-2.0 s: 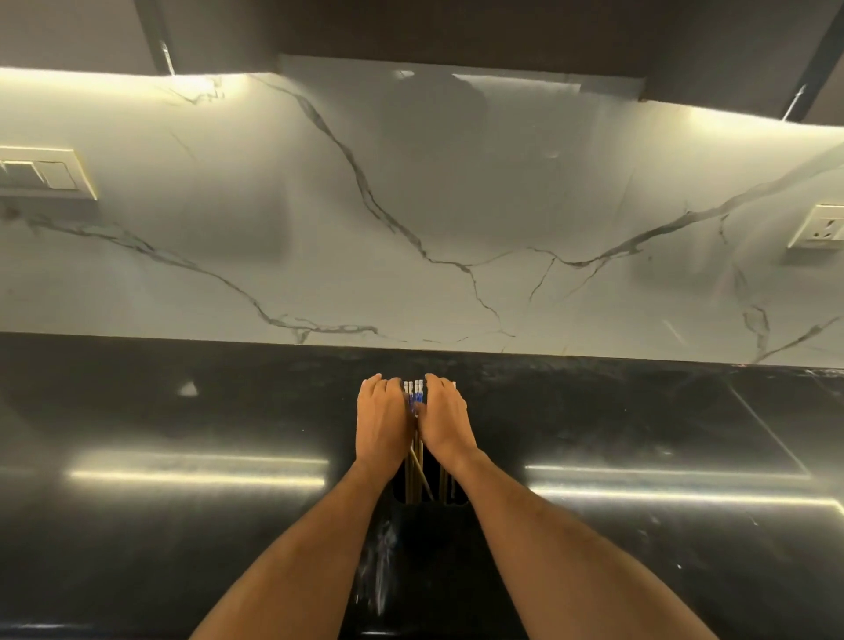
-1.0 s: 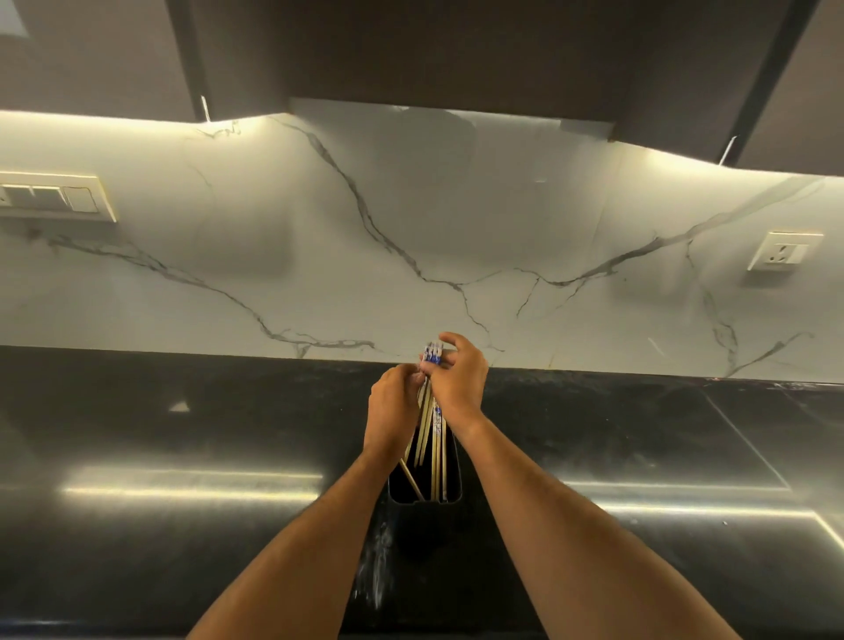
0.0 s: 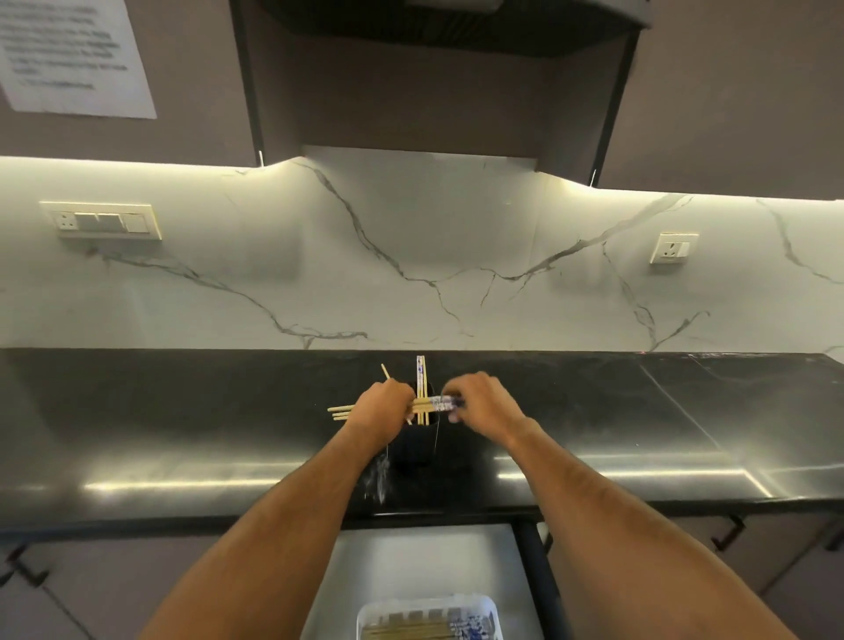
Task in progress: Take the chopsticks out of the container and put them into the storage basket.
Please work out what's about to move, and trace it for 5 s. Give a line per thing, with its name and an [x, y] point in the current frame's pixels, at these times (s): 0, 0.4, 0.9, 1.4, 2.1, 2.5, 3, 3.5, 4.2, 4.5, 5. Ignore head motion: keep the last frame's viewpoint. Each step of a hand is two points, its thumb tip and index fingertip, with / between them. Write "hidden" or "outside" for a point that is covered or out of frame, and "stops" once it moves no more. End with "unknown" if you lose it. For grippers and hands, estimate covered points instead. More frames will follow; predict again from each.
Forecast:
bunch of wooden chopsticks with blue-white ends: [396, 408] [402, 462] [426, 584] [425, 622] [429, 629] hidden hidden hidden hidden hidden hidden
left hand: [403, 414]/[405, 418] [411, 477]/[415, 468] [411, 597]/[413, 585] [400, 636]/[408, 636] outside/[410, 627] outside/[406, 625] outside/[413, 614] [416, 514]/[411, 498] [404, 373]/[399, 373] [393, 365]/[387, 369] [404, 366]/[409, 372]
right hand: [453, 419]/[447, 409] [460, 472]/[456, 469] [460, 591]/[460, 586] [467, 624]/[465, 631] [462, 636]/[459, 635] outside/[456, 638] outside/[451, 608] [458, 522]/[464, 495] [434, 377]/[438, 367] [425, 370]/[438, 357] [408, 371]/[410, 365]

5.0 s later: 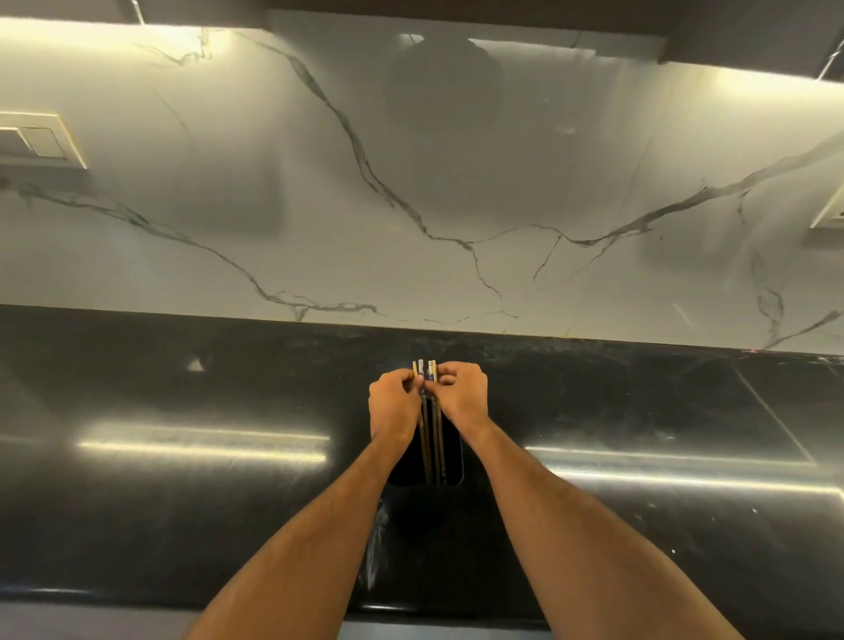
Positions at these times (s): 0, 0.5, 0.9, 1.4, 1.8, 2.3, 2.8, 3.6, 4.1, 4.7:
small bunch of wooden chopsticks with blue-white ends: [430, 425] [425, 418] [434, 410] [433, 442] [423, 473] [386, 430] [376, 409] [406, 422] [405, 452] [416, 468]
left hand: [416, 379]/[423, 390] [417, 366]/[430, 362] [424, 336]/[442, 323] [456, 408]/[468, 407] [430, 474]/[445, 479] [380, 400]/[409, 390] [379, 385]/[392, 369] [401, 403]/[414, 411] [425, 464]/[431, 424] [429, 482]/[431, 476]
right hand: [422, 386]/[425, 376] [418, 372]/[424, 357] [429, 342]/[435, 318] [451, 353]/[456, 341] [486, 326]/[496, 307] [438, 397]/[440, 389] [426, 451]/[420, 423] [432, 449]/[428, 467] [466, 466]/[465, 468] [542, 404]/[491, 433]

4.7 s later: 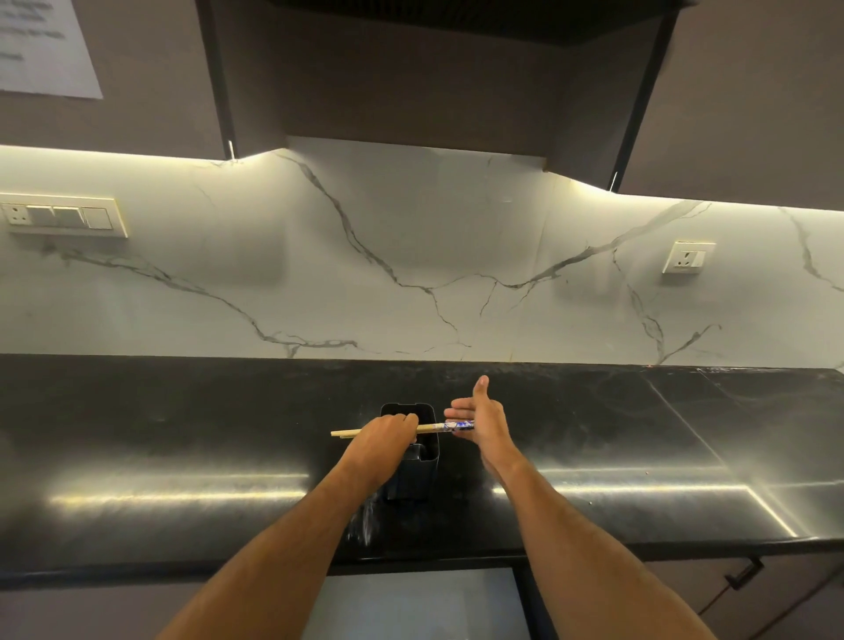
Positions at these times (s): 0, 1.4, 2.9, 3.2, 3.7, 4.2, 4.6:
small bunch of wooden chopsticks with blue-white ends: [402, 429] [405, 470] outside outside outside outside hidden
left hand: [411, 439]/[412, 435] [381, 488]/[395, 468] outside outside outside outside outside
right hand: [481, 379]/[451, 406] [439, 474]/[437, 473] [473, 610]/[452, 626] outside outside outside outside

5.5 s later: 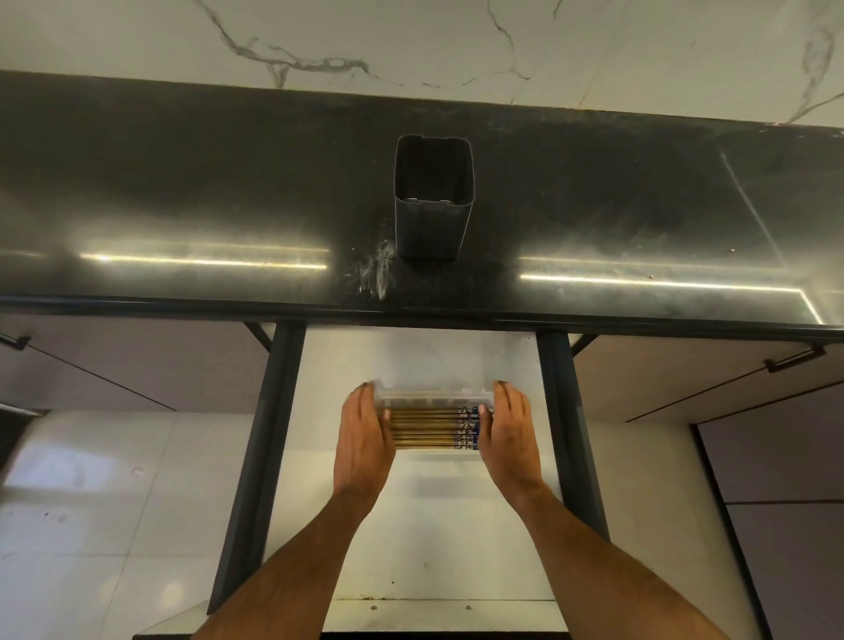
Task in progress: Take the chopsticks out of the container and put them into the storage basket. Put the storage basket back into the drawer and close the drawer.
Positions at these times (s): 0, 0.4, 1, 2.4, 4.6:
white plastic storage basket: [433, 421] [431, 425] [433, 430] [436, 521] hidden
kitchen drawer with white interior: [419, 472] [419, 472] [419, 472] [424, 524] hidden
left hand: [392, 412]/[378, 389] [375, 411]/[375, 405] [392, 430]/[373, 405] outside unknown
right hand: [482, 411]/[494, 390] [491, 419]/[490, 412] [480, 434]/[501, 412] outside unknown

